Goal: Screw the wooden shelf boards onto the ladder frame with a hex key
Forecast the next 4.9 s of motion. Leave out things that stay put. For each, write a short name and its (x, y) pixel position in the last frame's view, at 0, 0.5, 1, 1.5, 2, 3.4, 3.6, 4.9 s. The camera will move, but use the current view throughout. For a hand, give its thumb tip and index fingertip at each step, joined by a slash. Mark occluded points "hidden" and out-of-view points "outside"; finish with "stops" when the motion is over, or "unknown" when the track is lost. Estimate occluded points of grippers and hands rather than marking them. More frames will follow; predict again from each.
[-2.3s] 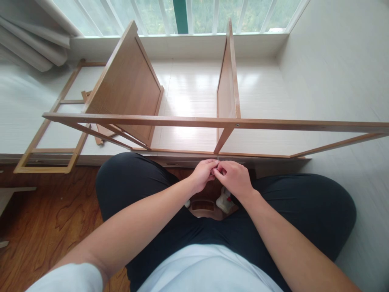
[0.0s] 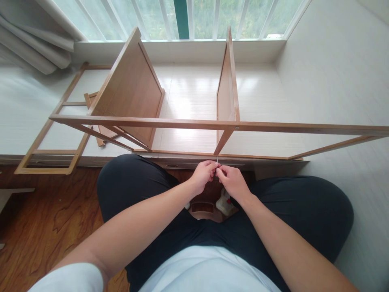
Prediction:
right hand: (218, 170)/(218, 179) (219, 168)/(219, 176) (219, 168)/(218, 175) (220, 169)/(220, 174) (219, 168)/(219, 171) (220, 168)/(220, 170) (220, 167)/(219, 170) (218, 172)/(219, 180)

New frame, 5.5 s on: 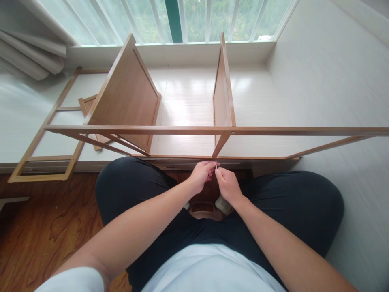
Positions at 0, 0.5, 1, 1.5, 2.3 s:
small metal hex key: (216, 165) (216, 165) (216, 164) (217, 165) (235, 151)
left hand: (219, 163)/(220, 166) (218, 163)/(220, 165) (219, 164)/(220, 166) (219, 165)/(219, 167) (216, 158)/(209, 147)
right hand: (217, 170)/(214, 179) (216, 172)/(217, 180) (216, 169)/(213, 178) (211, 174)/(216, 182) (234, 155)/(225, 163)

